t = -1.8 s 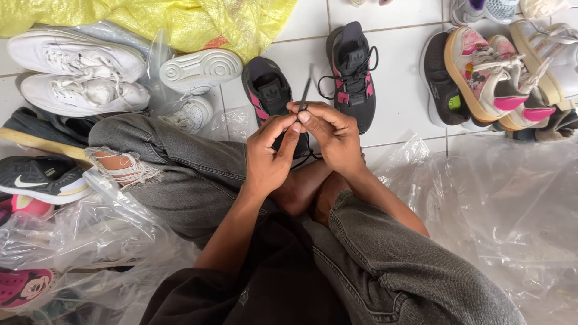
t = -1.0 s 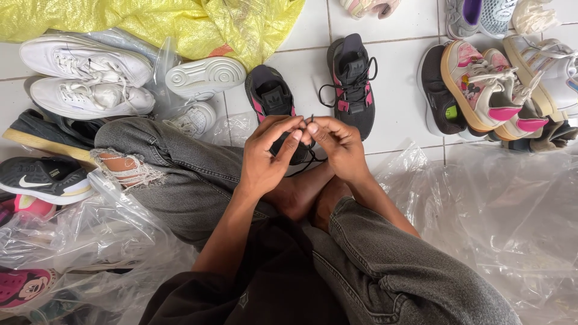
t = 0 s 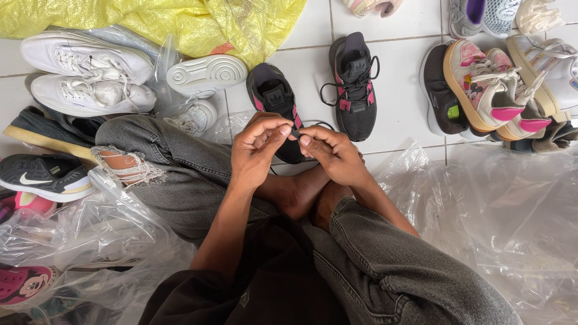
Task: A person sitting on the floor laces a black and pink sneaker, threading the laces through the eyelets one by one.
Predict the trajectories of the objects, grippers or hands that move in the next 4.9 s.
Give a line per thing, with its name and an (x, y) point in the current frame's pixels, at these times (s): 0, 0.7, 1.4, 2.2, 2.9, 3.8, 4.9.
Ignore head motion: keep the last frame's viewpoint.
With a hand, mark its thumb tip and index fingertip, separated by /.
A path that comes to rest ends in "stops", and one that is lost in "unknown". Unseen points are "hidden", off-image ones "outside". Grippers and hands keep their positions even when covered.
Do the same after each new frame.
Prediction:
black shoelace: (295, 134) (293, 132) (290, 130) (282, 126) (282, 126) (277, 126) (261, 125)
left hand: (288, 129)/(292, 122) (287, 127)/(291, 121) (283, 124)/(290, 118) (257, 114)/(266, 109) (261, 120)/(266, 112) (297, 133)/(297, 123) (287, 132)/(289, 128)
right hand: (302, 139)/(292, 141) (300, 135)/(295, 147) (303, 135)/(300, 148) (304, 138)/(300, 149) (302, 139)/(297, 147) (303, 140)/(296, 145) (283, 143)/(277, 126)

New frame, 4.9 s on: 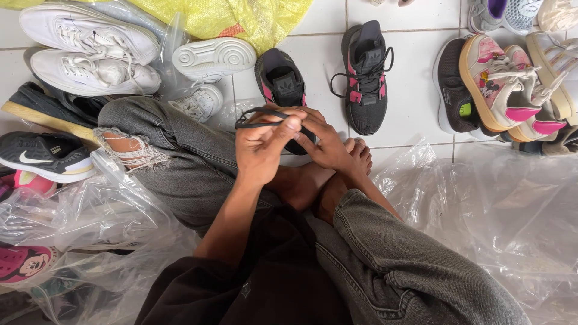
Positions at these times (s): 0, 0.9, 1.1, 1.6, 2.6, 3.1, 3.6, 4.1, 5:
black shoelace: (271, 114) (222, 98) (229, 107) (229, 107) (228, 101) (239, 114) (244, 106) (249, 106) (252, 102)
left hand: (299, 123)/(302, 119) (273, 111)/(266, 103) (296, 140)/(296, 125) (287, 130)/(287, 126) (229, 111)/(238, 116) (288, 148)/(285, 141) (249, 118)/(251, 111) (253, 116)/(253, 113) (253, 113)/(253, 108)
right hand: (291, 134)/(286, 116) (307, 129)/(299, 127) (308, 126)/(300, 126) (312, 127)/(302, 124) (304, 126)/(307, 122) stops

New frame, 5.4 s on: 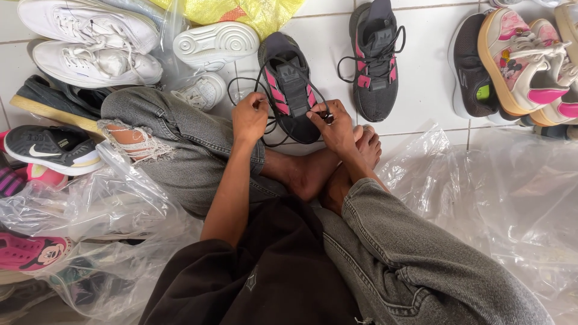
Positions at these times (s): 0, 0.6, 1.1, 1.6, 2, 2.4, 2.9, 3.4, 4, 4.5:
left hand: (263, 101)/(266, 98) (259, 109)/(257, 101) (265, 124)/(267, 124) (265, 127)/(267, 128) (273, 110)/(275, 107) (277, 114)/(278, 114) (285, 111)/(281, 108) (289, 111)/(281, 108) (287, 114)/(294, 111) (288, 114)/(291, 112)

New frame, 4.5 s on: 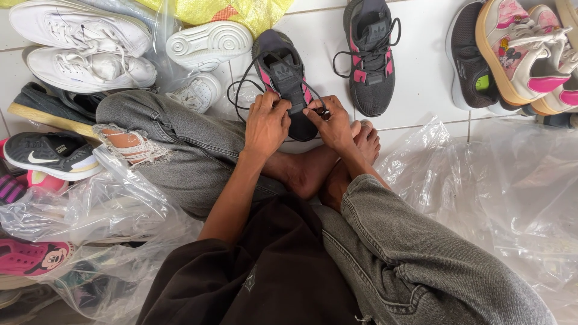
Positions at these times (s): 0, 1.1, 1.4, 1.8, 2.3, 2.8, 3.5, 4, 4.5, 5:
black shoelace: (258, 87) (284, 121) (286, 113) (279, 119) (278, 118) (277, 121) (290, 105) (295, 107) stops
left hand: (284, 112)/(286, 110) (288, 112)/(287, 104) (286, 108)/(278, 97) (264, 100)/(260, 100) (262, 90)/(260, 96) (257, 83)/(259, 92) (255, 84)/(252, 58) (285, 112)/(287, 102) (279, 109)/(275, 102) (272, 105)/(276, 102)
right hand: (305, 110)/(310, 106) (305, 109)/(309, 106) (305, 109)/(309, 106) (306, 110)/(309, 106) (306, 110)/(309, 106) (308, 110)/(310, 107) (305, 110)/(307, 107) (306, 111)/(310, 107) (318, 109)/(327, 93) (302, 112)/(305, 110)

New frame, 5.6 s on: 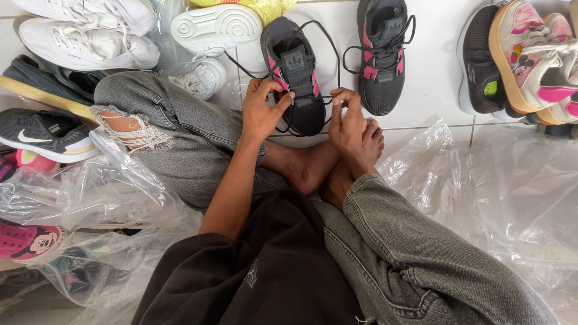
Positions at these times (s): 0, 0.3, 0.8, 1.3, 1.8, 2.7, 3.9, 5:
black shoelace: (314, 98) (319, 96) (322, 102) (313, 111) (321, 105) (314, 111) (319, 103) (320, 104)
left hand: (291, 93)/(281, 89) (292, 93)/(282, 89) (293, 94)/(284, 92) (292, 93)/(286, 92) (292, 93)/(286, 91) (293, 93)/(286, 93) (284, 103)/(286, 104) (288, 103)/(287, 106)
right hand: (339, 98)/(338, 100) (357, 91)/(353, 92) (336, 99)/(335, 97) (315, 118)/(321, 119) (337, 113)/(336, 115) (321, 117)/(322, 114) (330, 113)/(330, 112) (333, 109)/(333, 111)

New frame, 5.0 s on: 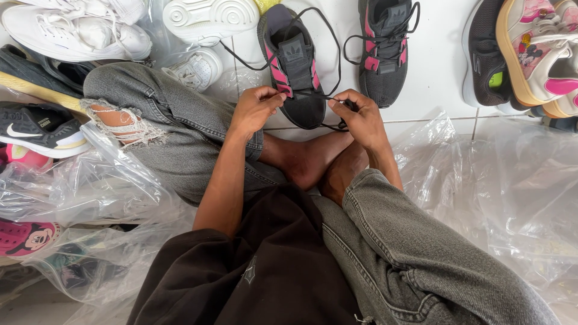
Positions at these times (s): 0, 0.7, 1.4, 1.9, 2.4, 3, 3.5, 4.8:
left hand: (285, 96)/(285, 99) (286, 98)/(282, 99) (286, 98)/(286, 95) (289, 96)/(290, 93) (291, 99)/(290, 93) (294, 97)/(291, 92) (288, 99)/(288, 88) (292, 96)/(292, 95)
right hand: (332, 102)/(332, 104) (332, 99)/(334, 101) (334, 95)/(327, 101) (313, 104)/(316, 104) (313, 108)/(314, 108) (320, 103)/(317, 102) (331, 101)/(329, 91) (344, 84)/(330, 97)

